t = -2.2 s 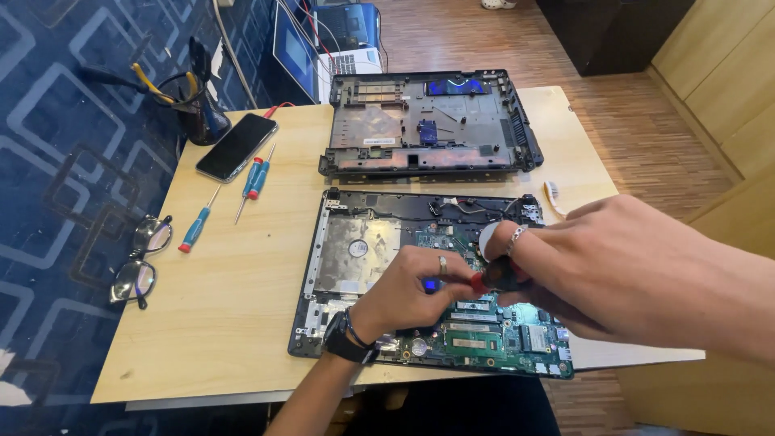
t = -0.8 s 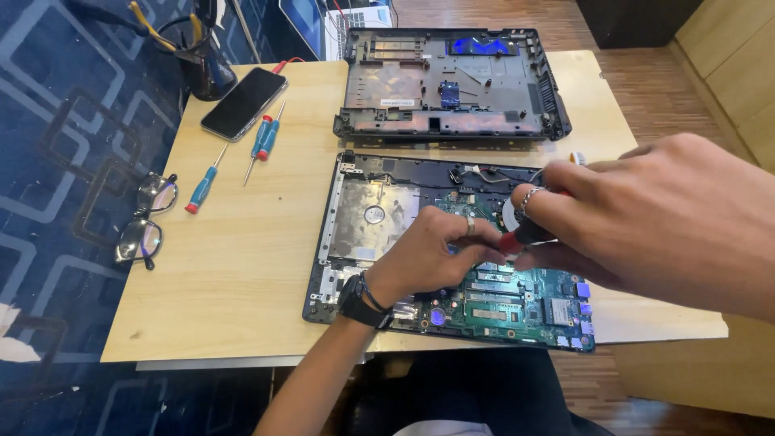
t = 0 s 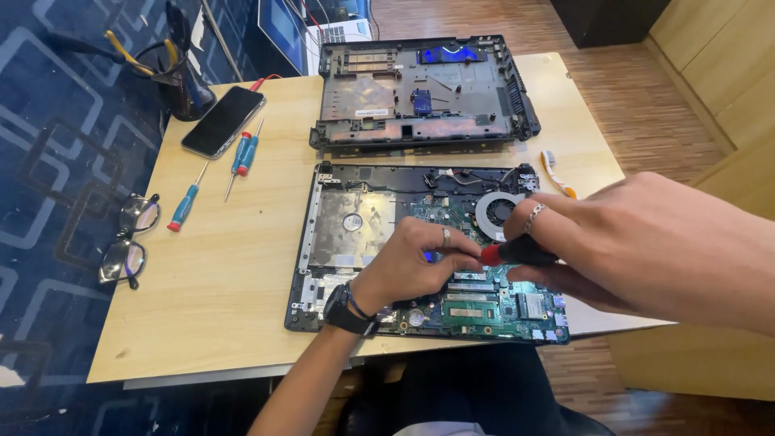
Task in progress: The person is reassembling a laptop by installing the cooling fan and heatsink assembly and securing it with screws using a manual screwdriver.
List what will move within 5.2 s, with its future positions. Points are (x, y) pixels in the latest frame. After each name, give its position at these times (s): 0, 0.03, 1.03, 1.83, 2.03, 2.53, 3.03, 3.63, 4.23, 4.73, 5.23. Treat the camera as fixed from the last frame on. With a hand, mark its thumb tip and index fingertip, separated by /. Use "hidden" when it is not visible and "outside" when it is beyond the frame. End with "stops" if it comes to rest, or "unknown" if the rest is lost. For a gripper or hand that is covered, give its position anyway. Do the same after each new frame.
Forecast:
red and black screwdriver: (504, 253) (505, 256) (500, 267) (515, 231) (531, 199) (525, 197) (526, 202) (526, 197) (504, 170) (507, 192) (500, 199)
left hand: (479, 266)/(486, 261) (478, 266)/(486, 263) (479, 269)/(486, 267) (465, 237)/(476, 227) (438, 205)/(450, 201) (436, 203)/(447, 202) (437, 203)/(447, 203) (437, 204)/(447, 203) (436, 203)/(447, 202) (474, 230)/(474, 206) (490, 232)/(487, 231)
right hand: (520, 282)/(532, 233) (521, 286)/(541, 234) (532, 306)/(494, 263) (523, 255)/(547, 198) (540, 208)/(561, 162) (532, 200)/(553, 158) (533, 209)/(556, 163) (532, 200)/(552, 156) (481, 140)/(546, 141) (503, 190)/(548, 160) (497, 204)/(535, 161)

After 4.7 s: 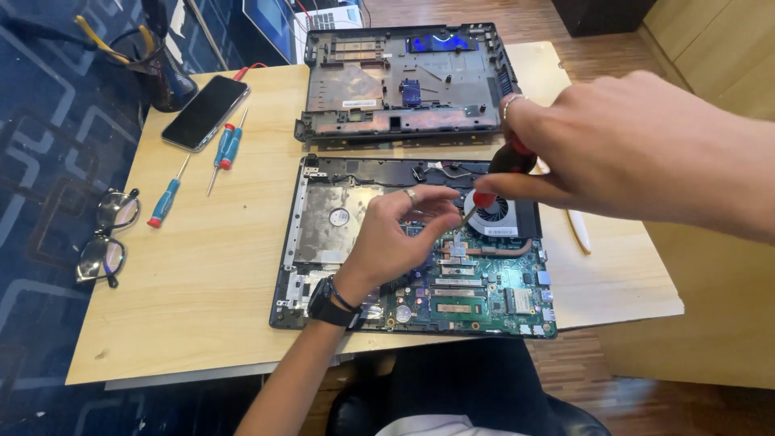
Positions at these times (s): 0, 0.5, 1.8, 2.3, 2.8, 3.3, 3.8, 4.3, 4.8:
left hand: (461, 222)/(462, 198) (478, 225)/(475, 223) (478, 206)/(490, 208) (488, 212)/(498, 210) (484, 212)/(490, 203) (480, 213)/(488, 202) (484, 217)/(489, 213) (480, 215)/(489, 220) (478, 212)/(493, 210)
right hand: (489, 182)/(535, 150) (483, 196)/(522, 151) (491, 199)/(499, 144) (532, 180)/(504, 145) (518, 181)/(519, 133) (496, 185)/(522, 139) (489, 206)/(525, 142) (516, 202)/(513, 153) (701, 335)/(692, 333)

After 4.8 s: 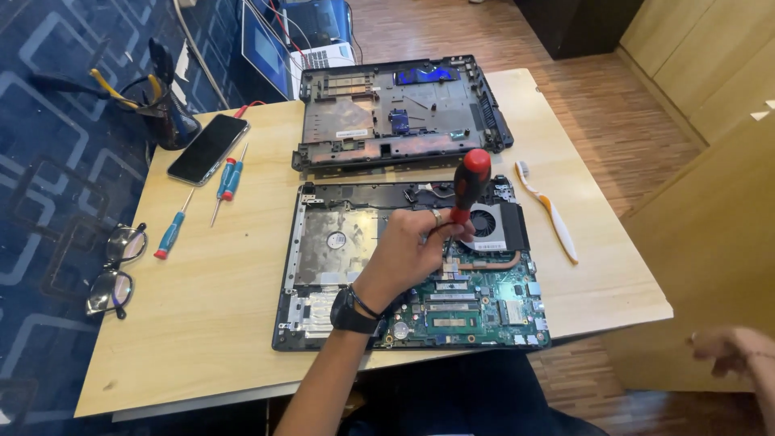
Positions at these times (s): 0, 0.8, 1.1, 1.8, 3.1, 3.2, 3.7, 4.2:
red and black screwdriver: (463, 203) (480, 214) (482, 207) (480, 217) (458, 208) (460, 207) (457, 210) hidden
left hand: (460, 230)/(474, 227) (472, 236)/(471, 243) (467, 234)/(474, 229) (463, 231)/(472, 229) (460, 234)/(474, 231) (461, 234)/(474, 229) (454, 233)/(467, 233) (465, 235)/(457, 247)
right hand: (700, 345)/(693, 344) (473, 232)/(490, 192) (466, 228)/(504, 198) (517, 222)/(483, 197) (667, 203)/(680, 224) (690, 228)/(699, 241) (512, 227)/(475, 146) (462, 221)/(491, 193)

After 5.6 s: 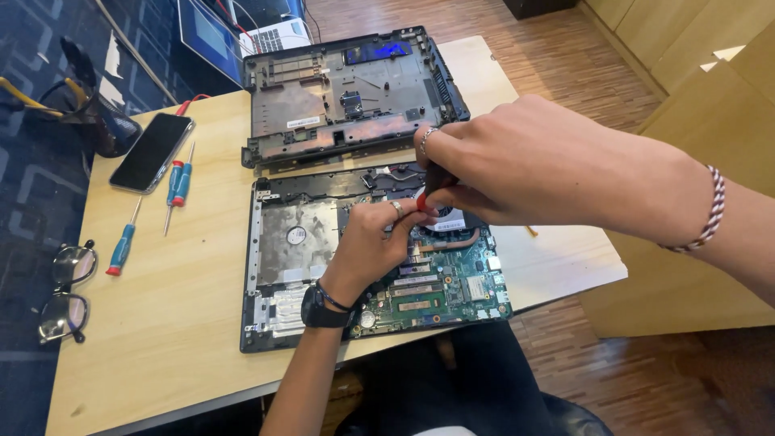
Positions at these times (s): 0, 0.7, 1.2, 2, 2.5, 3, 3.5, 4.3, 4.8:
red and black screwdriver: (431, 191) (412, 190) (424, 194) (423, 186) (435, 189) (428, 193) stops
right hand: (438, 202)/(454, 168) (421, 196)/(410, 169) (434, 205)/(433, 177) (472, 183)/(432, 164) (438, 197)/(483, 161) (425, 192)/(458, 165) (416, 207)/(444, 166) (410, 202)/(426, 167) (413, 206)/(428, 172)

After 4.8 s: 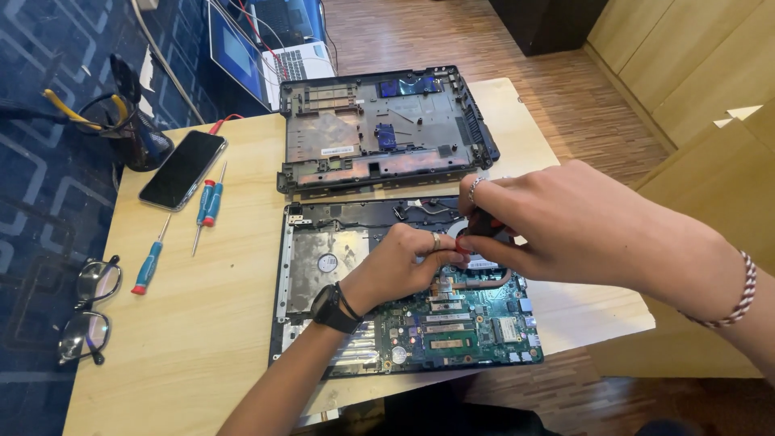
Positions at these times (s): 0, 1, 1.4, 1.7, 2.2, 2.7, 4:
red and black screwdriver: (473, 233) (468, 235) (467, 236) (468, 238) (467, 236) (464, 233) (458, 234)
right hand: (467, 251)/(483, 218) (492, 247)/(478, 224) (498, 248)/(476, 223) (491, 249)/(479, 228) (489, 250)/(471, 220) (492, 244)/(471, 215) (446, 249)/(482, 217)

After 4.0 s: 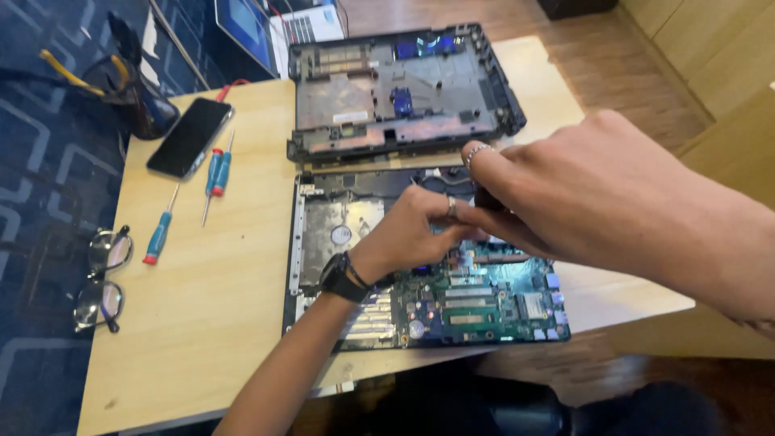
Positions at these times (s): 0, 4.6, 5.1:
right hand: (470, 217)/(511, 182) (636, 424)/(641, 376) (534, 203)/(462, 163)

